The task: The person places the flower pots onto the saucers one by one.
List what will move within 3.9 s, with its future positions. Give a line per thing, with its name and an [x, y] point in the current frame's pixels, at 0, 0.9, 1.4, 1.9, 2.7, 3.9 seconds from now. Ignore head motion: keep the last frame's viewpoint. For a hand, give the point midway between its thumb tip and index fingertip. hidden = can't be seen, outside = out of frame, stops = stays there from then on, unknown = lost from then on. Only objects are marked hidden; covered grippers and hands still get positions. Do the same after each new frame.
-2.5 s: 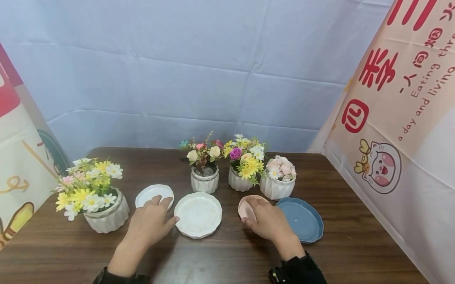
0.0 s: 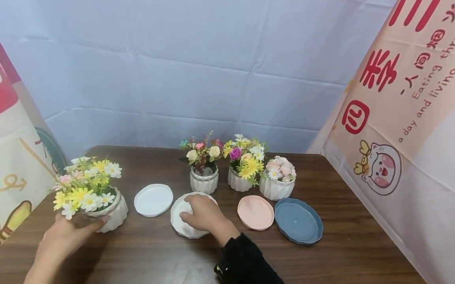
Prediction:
small white saucer: [154, 200] [154, 200] [154, 200] [154, 200] [153, 200] [147, 209]
left hand: [96, 208] [104, 202] stops
right hand: [188, 207] [177, 200] [179, 204] [176, 202] [179, 201] [175, 206]

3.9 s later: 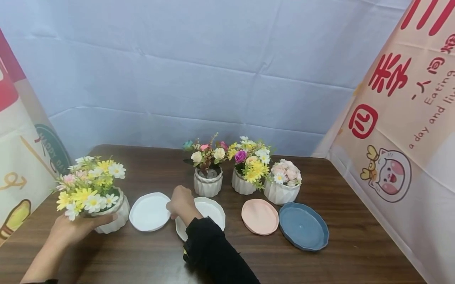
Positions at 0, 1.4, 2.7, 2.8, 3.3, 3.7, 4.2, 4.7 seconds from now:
white pot of yellow and white daisies: hidden [98, 196] [98, 192] [103, 190] [121, 190] [137, 190] stops
small white saucer: [151, 211] [151, 213] [151, 213] [152, 213] [153, 213] [148, 220] stops

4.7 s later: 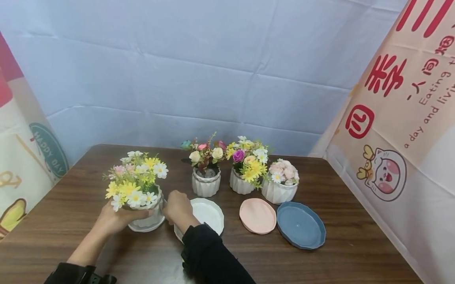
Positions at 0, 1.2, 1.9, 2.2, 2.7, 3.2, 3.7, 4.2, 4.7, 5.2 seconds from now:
white pot of yellow and white daisies: [139, 190] [129, 183] stops
small white saucer: [148, 220] [135, 216] stops
left hand: [149, 200] [140, 192] [139, 192] [137, 197] [129, 209] [128, 217] [130, 218] [144, 224] [165, 227] [175, 222]
right hand: [173, 211] [160, 207] [162, 210] [160, 211] [165, 212] [170, 214] [183, 217] [192, 213] [200, 211] [207, 208]

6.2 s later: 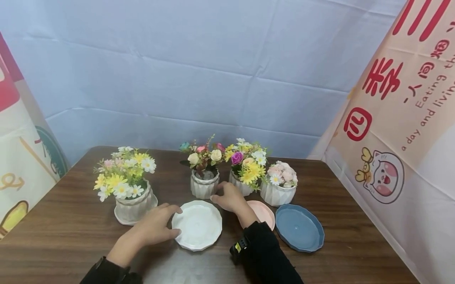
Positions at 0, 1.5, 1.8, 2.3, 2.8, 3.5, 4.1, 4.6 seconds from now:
large white saucer: [197, 226] [195, 227] [191, 225] [183, 221] [182, 217] stops
left hand: [186, 221] [177, 221] [173, 217] [166, 215] [163, 214] stops
right hand: [220, 192] [218, 177] [219, 177] [219, 177] [220, 177] [218, 177] [218, 175] [218, 170]

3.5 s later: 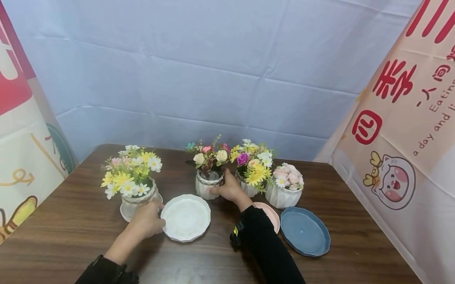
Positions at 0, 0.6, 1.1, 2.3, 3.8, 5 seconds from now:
large white saucer: [186, 218] [186, 218] [186, 218] [186, 218] [185, 224] [192, 202]
white pot of cream and pink roses: [209, 171] [209, 171] [213, 166] [193, 187] [183, 202] [190, 179]
left hand: [166, 214] [167, 215] [166, 215] [167, 215] [167, 214] [177, 196]
right hand: [223, 177] [223, 176] [224, 170] [206, 192] [201, 205] [205, 185]

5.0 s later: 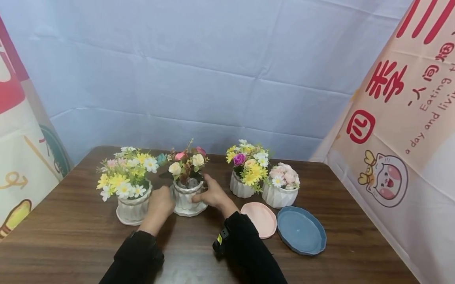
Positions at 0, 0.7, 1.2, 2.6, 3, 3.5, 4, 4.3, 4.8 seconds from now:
left hand: [173, 197] [177, 189] [178, 188] [188, 207] [189, 215] [197, 218] [211, 219] [219, 221] [227, 222]
right hand: [202, 186] [202, 180] [202, 180] [209, 200] [210, 206] [217, 205] [229, 202] [235, 201] [245, 200]

